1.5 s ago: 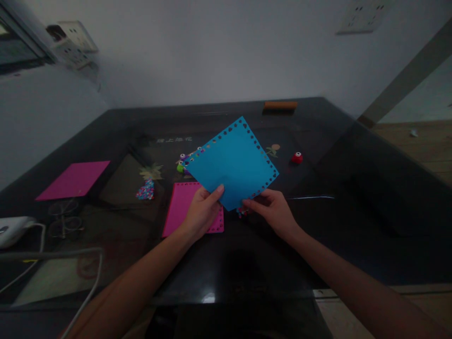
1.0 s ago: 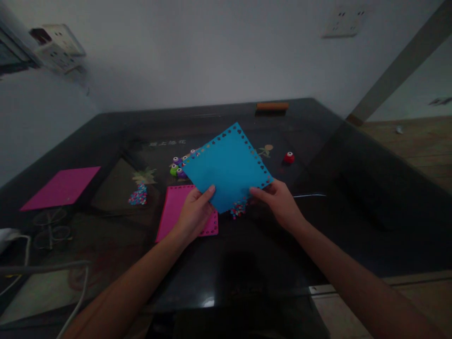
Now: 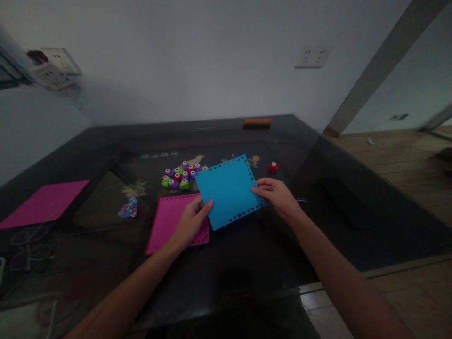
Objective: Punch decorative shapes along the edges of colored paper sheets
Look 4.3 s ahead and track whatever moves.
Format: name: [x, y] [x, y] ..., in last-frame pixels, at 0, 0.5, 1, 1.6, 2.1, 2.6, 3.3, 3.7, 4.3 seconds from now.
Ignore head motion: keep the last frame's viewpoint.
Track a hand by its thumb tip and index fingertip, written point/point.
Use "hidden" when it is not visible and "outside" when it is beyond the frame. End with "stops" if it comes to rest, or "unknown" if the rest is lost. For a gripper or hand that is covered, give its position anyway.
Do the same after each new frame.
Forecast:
blue paper sheet: [229, 191] [278, 192] [286, 203] [282, 204] stops
left hand: [215, 201]/[218, 195] [232, 230]/[243, 217] [274, 253]/[281, 232] [275, 255]/[278, 231] [275, 256]/[277, 231] [275, 256]/[276, 230] [190, 198]/[198, 190] [177, 204]/[181, 195] [182, 218]/[182, 194]
right hand: [250, 190]/[254, 186] [296, 194]/[298, 184] [303, 202]/[306, 192] [303, 202]/[303, 195] [304, 204]/[302, 197] [303, 204]/[302, 198] [294, 195]/[295, 190] [219, 206]/[216, 196] [202, 210]/[202, 194]

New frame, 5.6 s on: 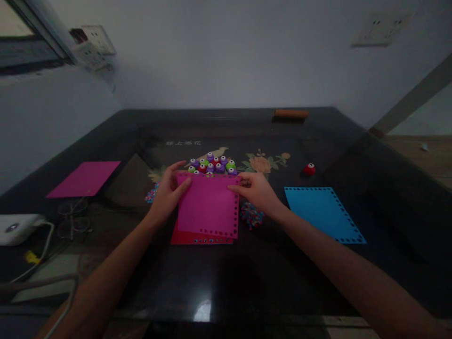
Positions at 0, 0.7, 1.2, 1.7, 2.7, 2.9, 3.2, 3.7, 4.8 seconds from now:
pink paper sheet with punched edges: [208, 203] [280, 172] [292, 175] [286, 182] [292, 179] [293, 178] [292, 178] [296, 174] [328, 155]
purple craft punch: [232, 170] [232, 170] [232, 170] [232, 170] [232, 170] [232, 170] [232, 178] [241, 173] [268, 186]
left hand: [192, 180]/[188, 166] [255, 176]/[247, 200] [268, 180]/[260, 205] [269, 193]/[269, 202] [226, 177]/[233, 174] [225, 176]/[232, 173] [235, 182]/[228, 177] [246, 180]/[241, 173] [272, 195]/[264, 186]
right hand: [227, 188]/[235, 192] [297, 184]/[290, 185] [304, 194]/[298, 195] [291, 200]/[290, 199] [293, 193]/[291, 191] [293, 193]/[290, 190] [293, 193]/[290, 191] [295, 190]/[293, 190] [309, 183]/[309, 179]

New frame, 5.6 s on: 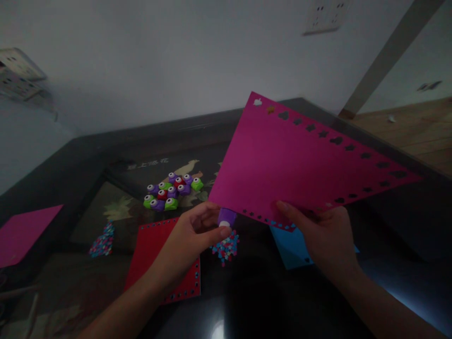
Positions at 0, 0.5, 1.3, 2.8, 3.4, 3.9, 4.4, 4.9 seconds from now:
pink paper sheet with punched edges: [290, 165] [285, 175] [277, 178] [272, 183] [273, 184] [274, 180] [274, 179] [275, 176]
right hand: [275, 203]/[274, 198] [274, 208]/[272, 202] [265, 211]/[263, 205] [265, 212]/[263, 211] [266, 211]/[265, 211] [264, 213]/[261, 210] stops

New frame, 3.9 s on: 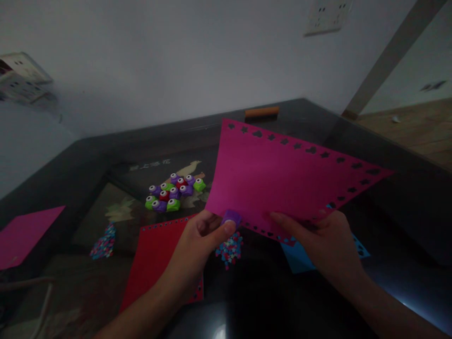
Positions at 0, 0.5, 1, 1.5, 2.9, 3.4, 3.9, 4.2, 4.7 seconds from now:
pink paper sheet with punched edges: [279, 180] [279, 178] [281, 175] [281, 173] [279, 172] [279, 169] [275, 173] stops
left hand: [237, 220]/[237, 209] [236, 221]/[237, 207] [235, 221]/[234, 215] [237, 221]/[238, 208] [236, 222]/[239, 209] [237, 222]/[239, 217] [235, 219]/[235, 226] [236, 219]/[236, 220] [239, 222]/[237, 211]
right hand: [270, 214]/[266, 210] [270, 215]/[268, 213] [269, 215]/[266, 210] [269, 214]/[266, 207] [268, 215]/[265, 208] [268, 216]/[266, 209] [262, 220]/[263, 205] stops

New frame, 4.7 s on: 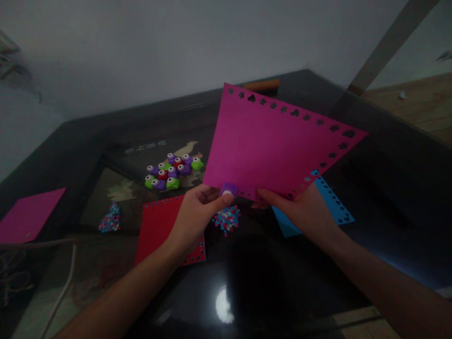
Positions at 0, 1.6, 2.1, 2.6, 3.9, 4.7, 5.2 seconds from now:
pink paper sheet with punched edges: [272, 147] [243, 196] [266, 153] [262, 149] [243, 184] [236, 181] [235, 177]
purple craft punch: [229, 190] hidden [227, 192] [230, 189] [218, 219] [213, 213] [212, 211]
left hand: [235, 194]/[233, 185] [232, 191]/[234, 194] [232, 198]/[230, 197] [235, 191]/[235, 186] [217, 211]/[225, 224] [214, 208]/[220, 214] [213, 207]/[217, 208]

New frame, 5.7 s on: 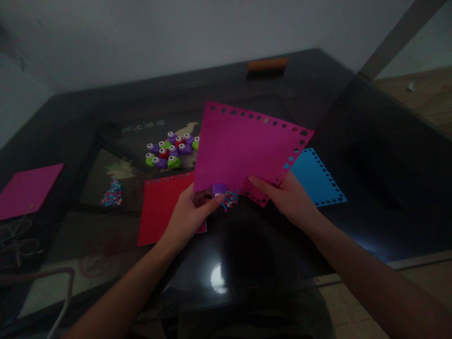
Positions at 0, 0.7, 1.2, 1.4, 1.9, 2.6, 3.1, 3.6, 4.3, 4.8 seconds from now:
pink paper sheet with punched edges: [244, 151] [242, 137] [253, 133] [246, 139] [267, 145] [260, 149] [255, 143] [225, 131] [224, 139] [238, 151]
purple craft punch: [219, 190] [241, 186] [251, 175] [252, 173] [255, 176] [255, 180] [256, 180] [254, 172] [277, 152] [283, 121]
left hand: [226, 194]/[220, 187] [240, 174]/[242, 179] [245, 170]/[250, 179] [244, 172]/[249, 176] [249, 179]/[258, 172] [249, 181]/[253, 191] [246, 178]/[250, 192] [224, 162]/[228, 174] [221, 162]/[225, 168] [226, 167]/[230, 170]
right hand: [248, 176]/[241, 168] [289, 145]/[291, 130] [249, 181]/[252, 171] [252, 181]/[252, 171] [252, 183]/[252, 172] [253, 185]/[253, 178] [253, 186]/[253, 178] [254, 180]/[254, 173] [272, 157]/[273, 150] [281, 120]/[282, 116]

